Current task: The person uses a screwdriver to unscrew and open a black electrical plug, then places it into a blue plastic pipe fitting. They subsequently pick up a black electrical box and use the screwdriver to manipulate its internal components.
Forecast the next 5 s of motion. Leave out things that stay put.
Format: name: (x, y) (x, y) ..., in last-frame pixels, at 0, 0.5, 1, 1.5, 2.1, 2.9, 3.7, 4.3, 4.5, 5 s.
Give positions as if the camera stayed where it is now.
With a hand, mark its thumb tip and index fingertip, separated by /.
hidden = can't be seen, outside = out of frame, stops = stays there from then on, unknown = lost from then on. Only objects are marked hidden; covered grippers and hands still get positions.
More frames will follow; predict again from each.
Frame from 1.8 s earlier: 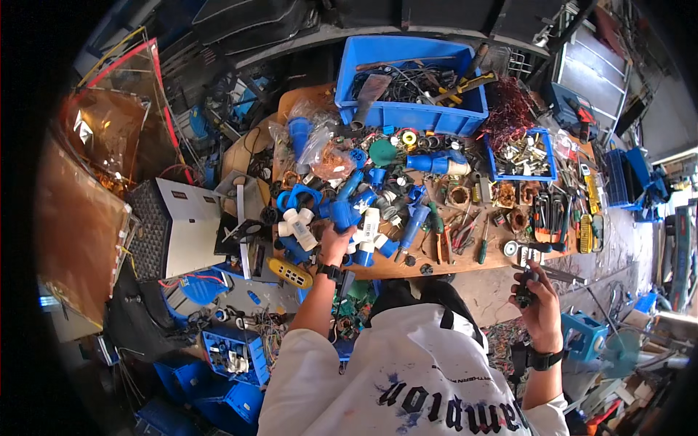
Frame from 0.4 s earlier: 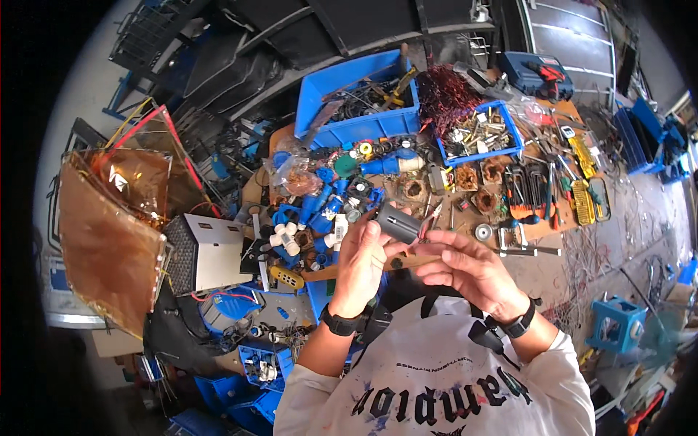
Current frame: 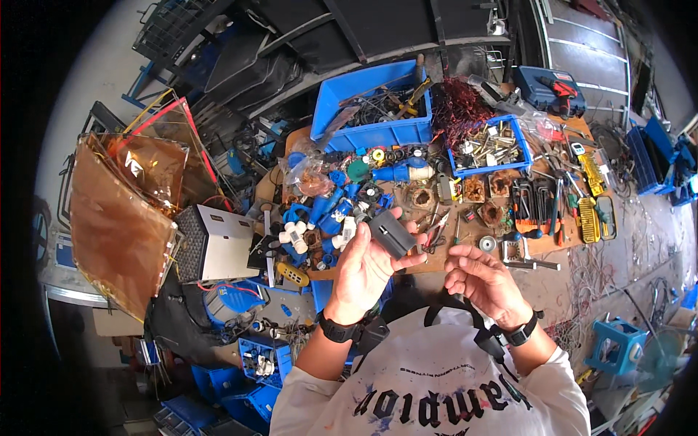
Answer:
black cylindrical plug insert: (392, 234) (385, 249) (348, 254) (307, 239) (294, 281) (314, 300) (309, 308) (304, 321) (304, 318) (309, 283)
large green-handled screwdriver: (401, 215) (401, 215) (401, 215) (401, 215) (401, 215) (401, 215) (401, 215) (406, 211) (411, 211) (387, 206)
left hand: (356, 223)/(398, 211) (372, 250)/(391, 224) (381, 272)/(340, 234) (335, 251)/(299, 221) (306, 279)/(302, 275) (325, 299)/(318, 301) (319, 303)/(313, 309) (315, 318)/(309, 316) (317, 313)/(310, 311) (325, 281)/(317, 276)
right hand: (466, 259)/(451, 251) (462, 260)/(452, 257) (434, 250)/(424, 249) (415, 228)/(408, 229) (434, 260)/(431, 264) (438, 252)/(439, 252) (405, 239)/(412, 240) (421, 218)/(417, 223) (431, 217)/(425, 224) (422, 207)/(404, 215)

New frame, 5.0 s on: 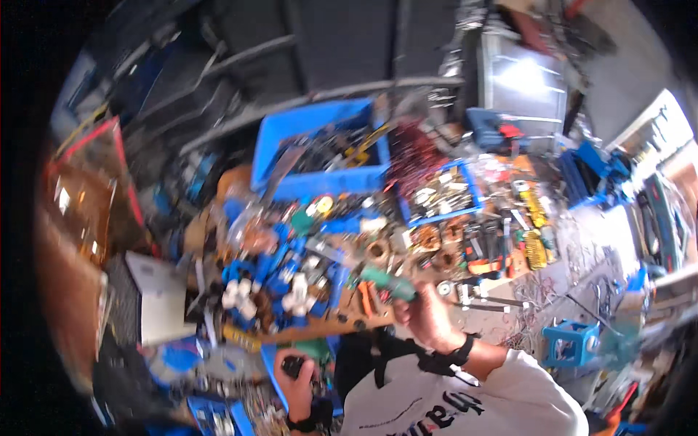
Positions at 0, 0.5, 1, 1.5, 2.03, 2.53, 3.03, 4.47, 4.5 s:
black cylindrical plug insert: (293, 366) (312, 365) (318, 367) (323, 352) (334, 379) (358, 380) (367, 384) (361, 381) (360, 379)
large green-handled screwdriver: (374, 277) (373, 282) (398, 254) (394, 269) (454, 289) (469, 359) (464, 387) (411, 424) (409, 425)
left hand: (311, 362)/(300, 357) (325, 358)/(323, 356) (308, 366)/(303, 342) (352, 348)/(312, 337) (364, 361)/(317, 369) (383, 364)/(355, 367) (384, 370)/(365, 370) stops
right hand: (416, 278)/(396, 288) (430, 287)/(413, 295) (445, 268)/(414, 268) (433, 268)/(417, 255) (544, 261)/(480, 230) (593, 366)/(522, 284) (566, 423)/(515, 321) outside/(471, 386) outside/(467, 383)

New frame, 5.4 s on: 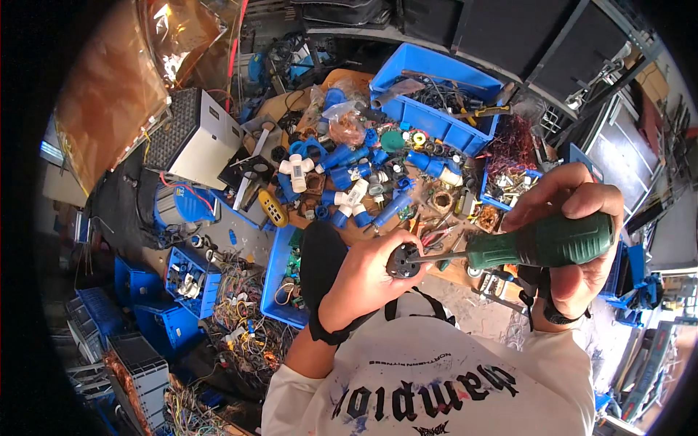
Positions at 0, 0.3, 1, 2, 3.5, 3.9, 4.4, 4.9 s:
black cylindrical plug insert: (405, 261) (403, 264) (403, 263) (396, 270) stops
large green-handled screwdriver: (498, 250) (494, 257) (492, 250) (489, 252) (484, 243) (479, 260) (484, 250) (483, 243)
left hand: (427, 266)/(416, 249) (426, 273)/(415, 255) (426, 272)/(414, 255) (417, 281)/(407, 264) (417, 287)/(408, 267) stops
right hand: (555, 298)/(575, 192) (534, 306)/(567, 220) (538, 297)/(570, 216) (547, 282)/(565, 207) (549, 272)/(542, 184) (520, 304)/(547, 249) (519, 273)/(547, 203) (539, 254)/(545, 183)

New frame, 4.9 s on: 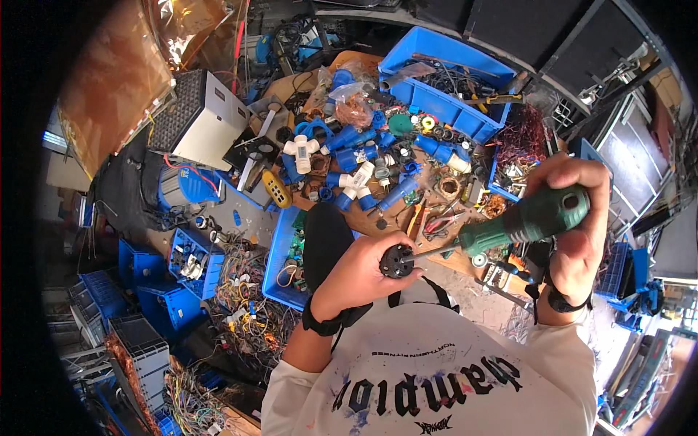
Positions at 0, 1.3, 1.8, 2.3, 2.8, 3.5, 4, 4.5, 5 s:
large green-handled screwdriver: (491, 234) (492, 226) (496, 232) (493, 237) (490, 234) (487, 242) (491, 238) (498, 226) (528, 209)
left hand: (419, 277)/(409, 256) (420, 274)/(408, 252) (419, 273)/(408, 252) (419, 274)/(407, 253) (417, 274)/(406, 253) (415, 276)/(403, 255) (418, 276)/(407, 255) (419, 273)/(407, 252) (425, 264)/(413, 242)
right hand: (551, 251)/(561, 174) (544, 246)/(566, 158) (538, 259)/(570, 174) (549, 258)/(562, 184) (575, 266)/(564, 175) (551, 275)/(558, 186) (553, 255)/(566, 171) (553, 220)/(574, 162) (589, 203)/(601, 161)

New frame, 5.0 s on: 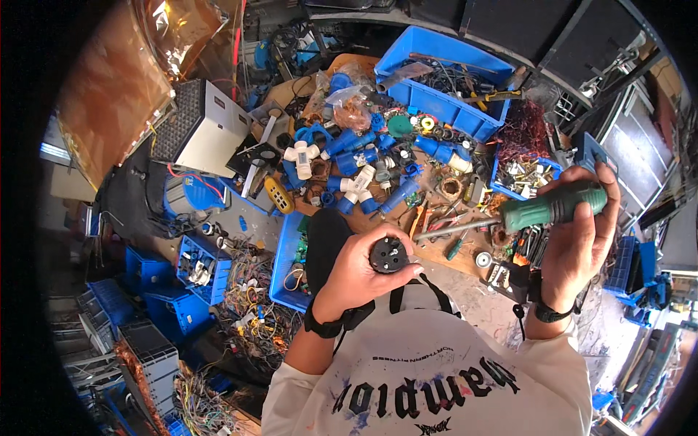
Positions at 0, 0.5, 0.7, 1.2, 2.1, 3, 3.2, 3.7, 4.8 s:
black cylindrical plug insert: (388, 255) (387, 236) (387, 228) (390, 226) (414, 206) (409, 177) (398, 174) (404, 188) (388, 191)
large green-handled screwdriver: (522, 215) (481, 219) (476, 225) (456, 235) (459, 189) (486, 178) (488, 179) (458, 174) (489, 194)
left hand: (420, 271)/(407, 249) (405, 243)/(403, 234) (400, 227)/(401, 224) (405, 229)/(402, 222) (421, 221)/(423, 195) (422, 190)/(418, 175) (412, 186)/(406, 175) (413, 210)/(413, 187) (403, 218)/(409, 189)
right hand: (586, 207)/(600, 162) (516, 217)/(505, 211) (507, 226)/(492, 217) (483, 238)/(466, 237) (422, 205)/(437, 202) (459, 183)/(461, 184) (461, 181)/(462, 178) (418, 185)/(433, 179) (453, 199)/(462, 203)

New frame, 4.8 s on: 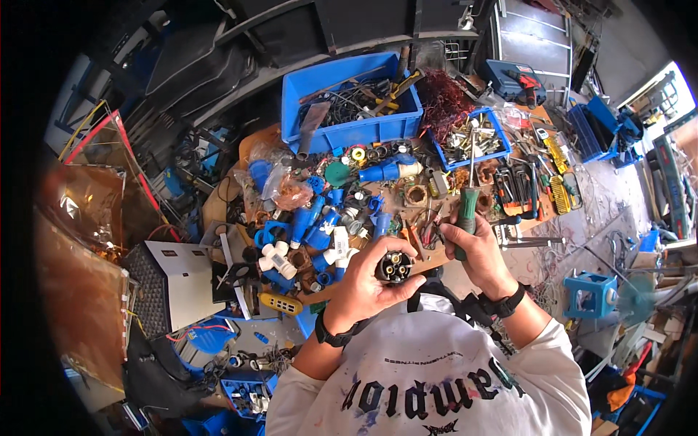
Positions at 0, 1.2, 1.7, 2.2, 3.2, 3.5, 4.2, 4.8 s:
black cylindrical plug insert: (394, 267) (397, 274) (400, 277) (400, 273) (408, 274) (406, 274) (388, 282) (349, 280)
large green-handled screwdriver: (469, 201) (476, 250) (460, 264) (468, 259) (455, 250) (469, 259) (466, 254) (457, 312)
left hand: (422, 279)/(410, 253) (419, 285)/(412, 251) (419, 289)/(417, 254) (424, 289)/(417, 249) (431, 294)/(426, 247) (429, 293)/(420, 244) (409, 307)/(401, 254) (372, 305)/(353, 250)
right hand: (444, 227)/(452, 223) (435, 289)/(449, 273) (421, 292)/(434, 278) (423, 287)/(439, 277) (431, 282)/(436, 268) (434, 285)/(440, 268) (447, 292)/(457, 263) (474, 339)/(460, 303)

